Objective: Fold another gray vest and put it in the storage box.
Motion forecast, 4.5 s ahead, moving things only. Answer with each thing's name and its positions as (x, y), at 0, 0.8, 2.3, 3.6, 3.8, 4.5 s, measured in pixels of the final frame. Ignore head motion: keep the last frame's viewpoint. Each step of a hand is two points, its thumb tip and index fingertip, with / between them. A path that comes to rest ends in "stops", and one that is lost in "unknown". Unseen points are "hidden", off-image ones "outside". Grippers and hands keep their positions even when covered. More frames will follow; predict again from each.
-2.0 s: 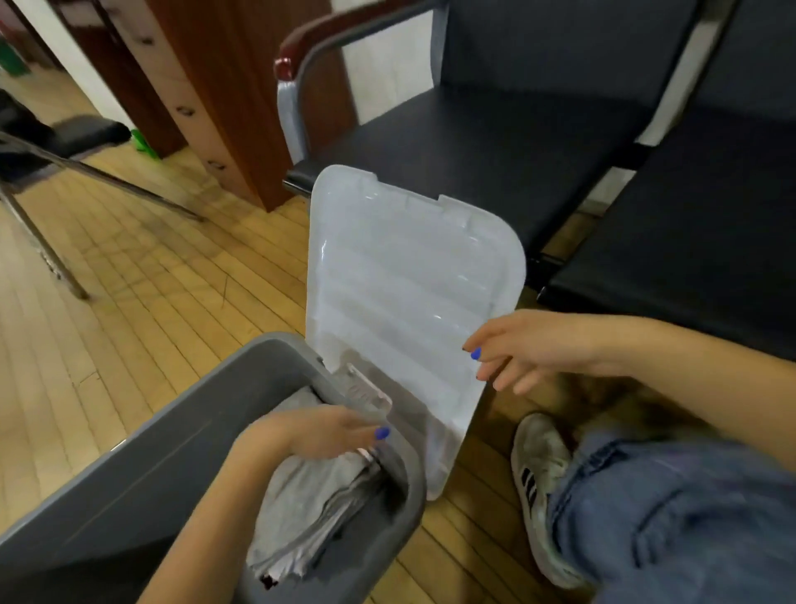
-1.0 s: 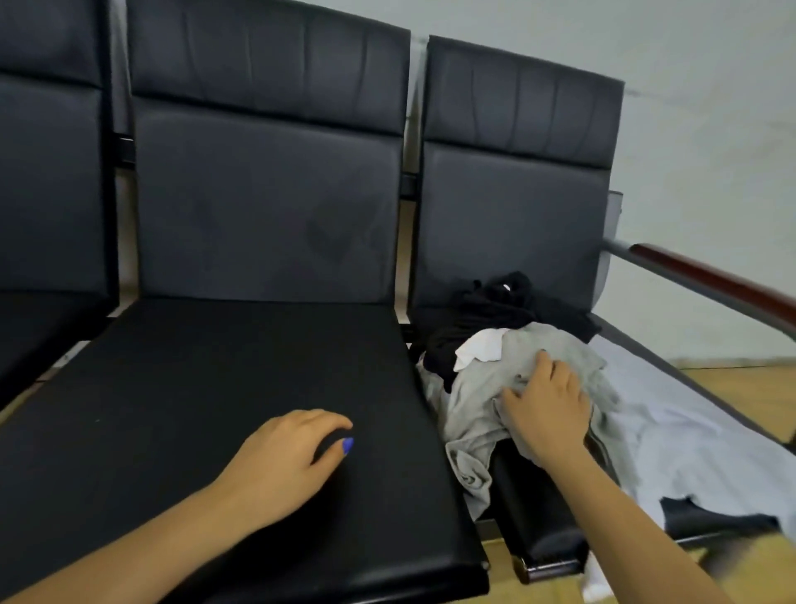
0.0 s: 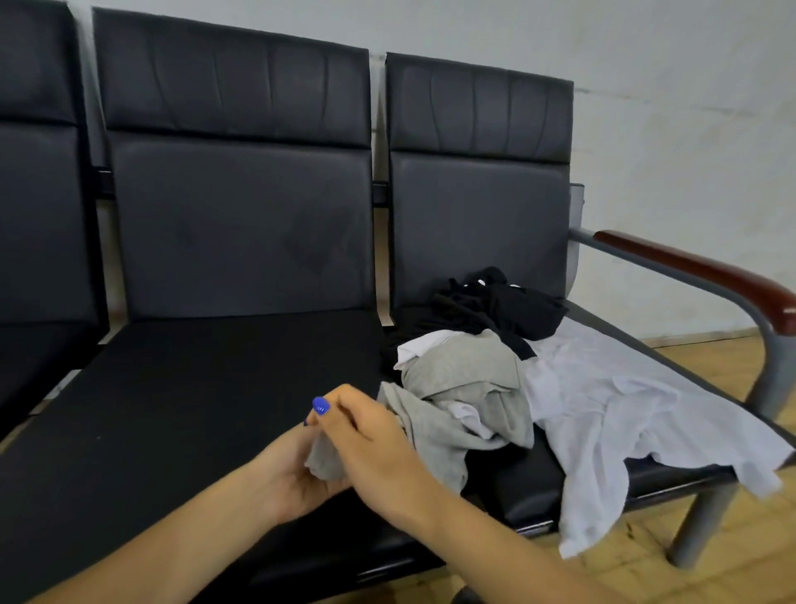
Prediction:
gray vest: (417, 436) (355, 397) (203, 462) (190, 519) (195, 521) (226, 502)
gray vest: (479, 374) (498, 356) (485, 364) stops
left hand: (361, 419)/(381, 428) (220, 370)/(231, 333) (159, 422)/(143, 367) (142, 384)/(196, 397) (149, 381)/(200, 392) (207, 387)/(248, 396)
right hand: (311, 404)/(304, 428) (506, 349)/(486, 324) (169, 544)/(158, 556) (221, 430)/(219, 412) (228, 446)/(212, 424) (302, 400)/(300, 348)

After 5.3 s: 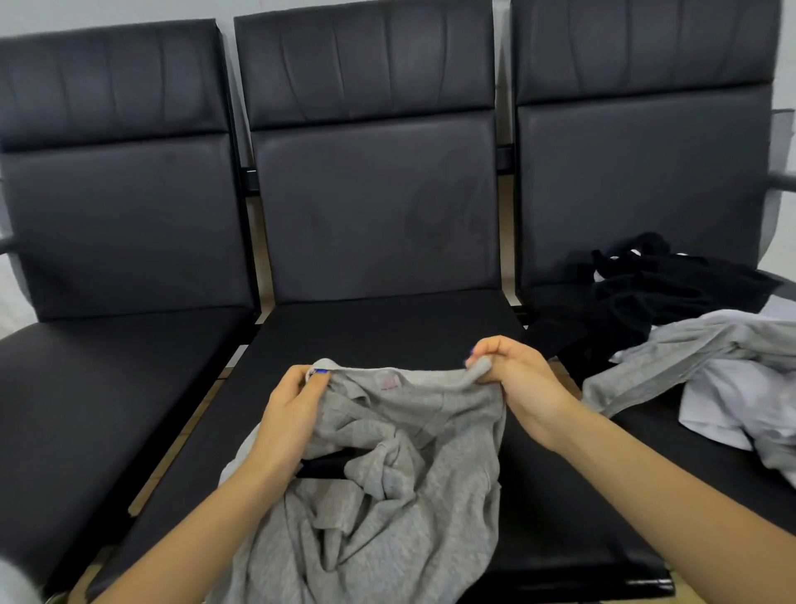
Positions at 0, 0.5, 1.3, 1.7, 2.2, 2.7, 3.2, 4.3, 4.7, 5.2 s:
gray vest: (386, 486) (387, 487) (385, 490) (383, 482) (390, 492) (391, 495) (391, 499) (381, 491) (384, 497) (386, 503)
left hand: (324, 368)/(336, 381) (324, 362)/(351, 371) (339, 373)/(350, 369) (319, 355)/(337, 348) (356, 392)/(362, 377) (376, 394)/(377, 357) (395, 408)/(416, 405) (346, 388)/(377, 391) (414, 393)/(432, 403) (421, 414)/(423, 412)
right hand: (472, 376)/(467, 359) (441, 380)/(432, 388) (429, 404)/(433, 379) (443, 385)/(444, 382) (466, 375)/(442, 373) (382, 424)/(390, 428) (400, 420)/(432, 404) (448, 372)/(466, 369) (433, 387)/(469, 398) (414, 413)/(444, 411)

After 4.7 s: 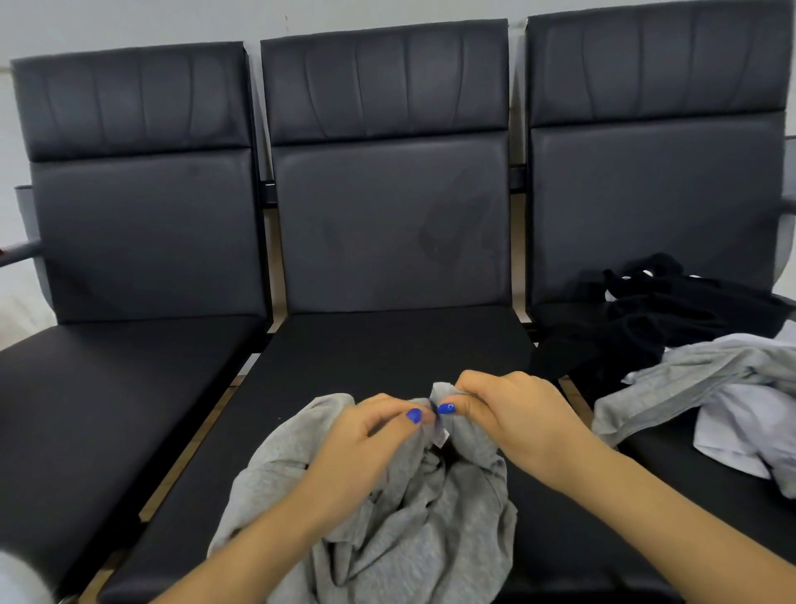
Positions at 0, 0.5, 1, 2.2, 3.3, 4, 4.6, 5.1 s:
gray vest: (398, 511) (400, 517) (389, 528) hidden (408, 419) (402, 397) (404, 432) (393, 487)
left hand: (430, 408)/(447, 419) (436, 428)/(437, 427) (415, 419)/(423, 414) unknown
right hand: (449, 402)/(483, 414) (429, 428)/(458, 426) (444, 381)/(438, 387) unknown

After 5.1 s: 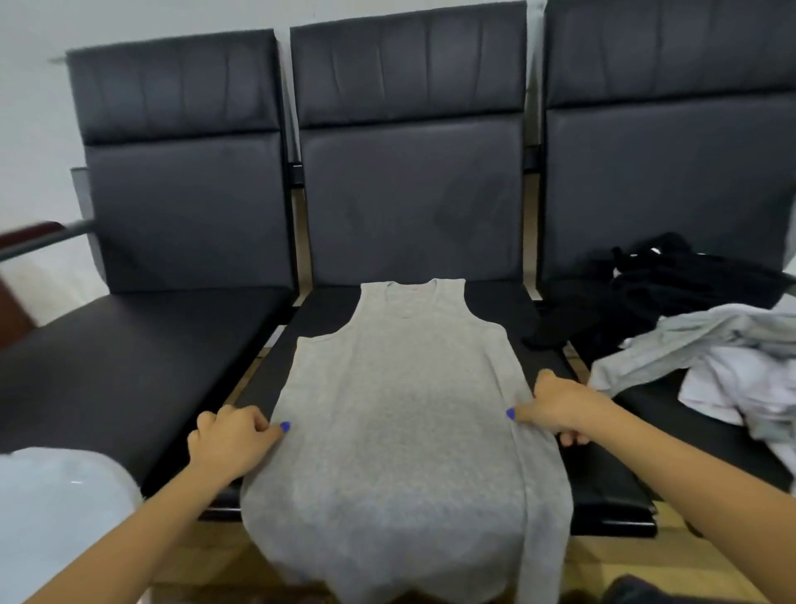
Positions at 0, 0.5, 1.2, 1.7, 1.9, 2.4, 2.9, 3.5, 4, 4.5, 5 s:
gray vest: (408, 430) (413, 421) (422, 433) (415, 418) (417, 413) (415, 416) (416, 409) stops
left hand: (284, 418)/(266, 434) (267, 391)/(253, 410) (300, 399)/(307, 385) (281, 382)/(295, 359) (283, 378)/(291, 352) (287, 376)/(288, 364) (350, 377)/(342, 352) stops
right hand: (510, 410)/(540, 400) (564, 395)/(570, 404) (540, 405)/(563, 407) (502, 338)/(505, 326) (524, 333)/(533, 314) (534, 334)/(530, 334) (553, 327)/(548, 312) (529, 353)/(548, 365) (555, 340)/(560, 337) (561, 322)/(561, 306) (532, 343)/(552, 341)

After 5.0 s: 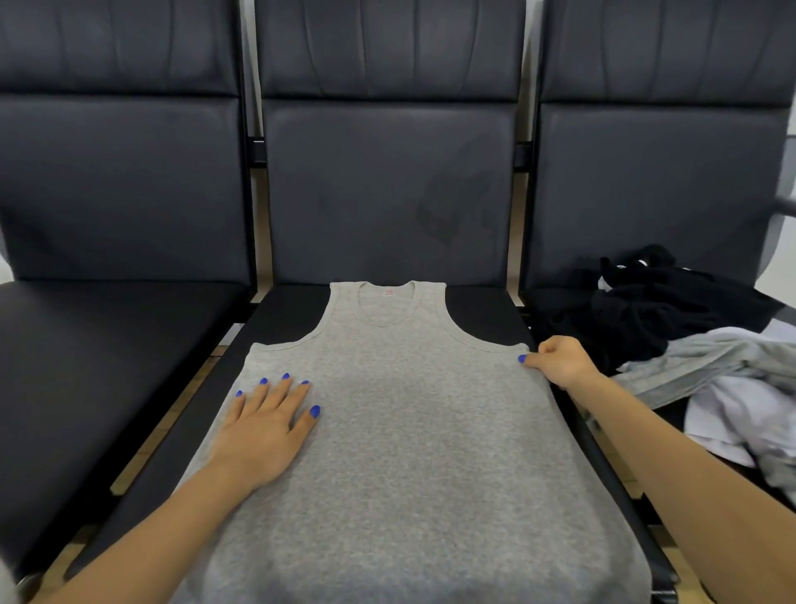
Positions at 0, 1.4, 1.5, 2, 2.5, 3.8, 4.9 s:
gray vest: (398, 442) (389, 427) (389, 427) (386, 378) (382, 370) (398, 562) (392, 495)
left hand: (314, 405)/(305, 372) (305, 358)/(276, 324) (314, 343)/(290, 315) (340, 287)/(331, 270) (327, 240)/(314, 237) (230, 450)/(245, 452) (245, 390)/(217, 381)
right hand: (521, 361)/(545, 361) (494, 356)/(519, 328) (464, 347)/(486, 321) (431, 289)/(435, 288) (443, 257)/(444, 251) (538, 418)/(542, 416) (534, 388)/(554, 397)

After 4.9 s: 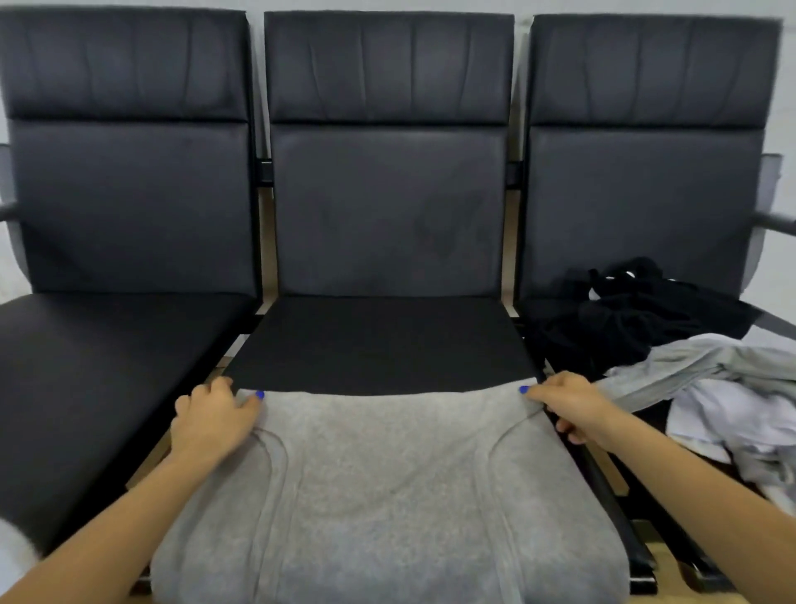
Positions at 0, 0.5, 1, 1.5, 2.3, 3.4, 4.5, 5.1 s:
gray vest: (392, 492) (391, 493) (391, 494) (388, 478) (385, 405) (394, 365) (397, 407) (413, 434)
left hand: (253, 392)/(227, 384) (235, 383)/(229, 378) (258, 409)/(237, 380) (242, 352)/(242, 352) (172, 277)/(184, 271) (247, 344)/(253, 333) (238, 456)/(245, 447) (409, 418)/(404, 397)
right hand: (525, 390)/(543, 398) (547, 377)/(549, 369) (505, 366)/(515, 366) (559, 342)/(562, 343) (611, 296)/(590, 281) (552, 356)/(545, 346) (561, 429)/(563, 426) (543, 427)/(567, 432)

